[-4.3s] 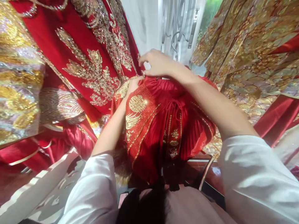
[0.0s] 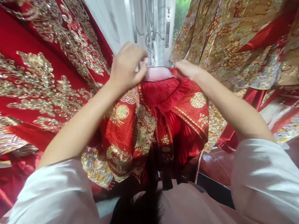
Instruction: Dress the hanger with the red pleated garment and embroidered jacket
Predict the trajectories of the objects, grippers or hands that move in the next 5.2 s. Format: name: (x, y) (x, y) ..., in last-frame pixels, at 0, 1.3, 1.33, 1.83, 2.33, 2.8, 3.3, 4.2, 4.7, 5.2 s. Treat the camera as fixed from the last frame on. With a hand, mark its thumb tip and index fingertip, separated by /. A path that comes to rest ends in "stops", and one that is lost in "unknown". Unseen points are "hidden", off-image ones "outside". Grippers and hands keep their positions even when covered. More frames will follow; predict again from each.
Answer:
red jacket with gold embroidery: (152, 115) (161, 112) (161, 112) (161, 112) (162, 110) (153, 117) (150, 121) (157, 122) (154, 126) (157, 117)
left hand: (151, 65)/(155, 62) (187, 64)/(181, 67) (189, 62)/(182, 65) (189, 63)/(185, 64) (194, 92)/(202, 87) (164, 113)/(169, 90) (103, 90)/(104, 81) (120, 97)/(125, 97) (142, 84)/(138, 90) (138, 81)/(134, 80)
right hand: (171, 69)/(175, 74) (189, 64)/(188, 65) (189, 64)/(188, 65) (217, 71)/(210, 65) (235, 70)/(221, 62) (219, 107)/(214, 94) (204, 81)/(200, 76) (176, 120)/(171, 108) (169, 76)/(170, 78) (176, 76)/(181, 81)

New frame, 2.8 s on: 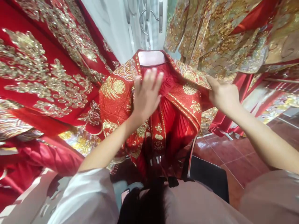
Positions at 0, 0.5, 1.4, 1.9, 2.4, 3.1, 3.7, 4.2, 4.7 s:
red jacket with gold embroidery: (149, 103) (147, 106) (154, 106) (152, 110) (154, 102) (154, 104) (154, 103) (156, 100) (155, 98)
left hand: (160, 97)/(164, 73) (99, 74)/(99, 66) (117, 81)/(121, 83) (138, 67)/(134, 74) (133, 64)/(130, 65) (132, 68)/(128, 72) (130, 56)/(133, 69) (125, 86)/(119, 83) (128, 134)/(128, 131)
right hand: (210, 90)/(206, 78) (198, 65)/(194, 61) (171, 103)/(167, 93) (164, 59)/(165, 62) (171, 59)/(175, 65) (177, 66)/(174, 64) (168, 57)/(171, 68) (194, 85)/(199, 78) (185, 128)/(193, 120)

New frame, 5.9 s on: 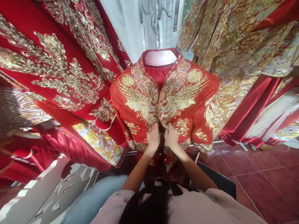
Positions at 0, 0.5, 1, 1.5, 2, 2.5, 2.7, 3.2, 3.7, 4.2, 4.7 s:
left hand: (156, 131)/(159, 129) (146, 149)/(145, 151) (152, 151)/(151, 149) (164, 153)/(161, 149) (165, 152)/(160, 147) (165, 154)/(161, 148) (165, 154)/(161, 149) (166, 156)/(162, 150) (163, 155)/(160, 153) (163, 153)/(161, 153) (162, 148)/(160, 154)
right hand: (167, 131)/(165, 129) (177, 151)/(178, 149) (171, 152)/(172, 149) (167, 153)/(170, 150) (168, 154)/(171, 151) (168, 154)/(171, 151) (168, 155)/(171, 153) (167, 155)/(169, 153) (165, 157)/(167, 161) (162, 153)/(165, 156) (159, 150)/(163, 153)

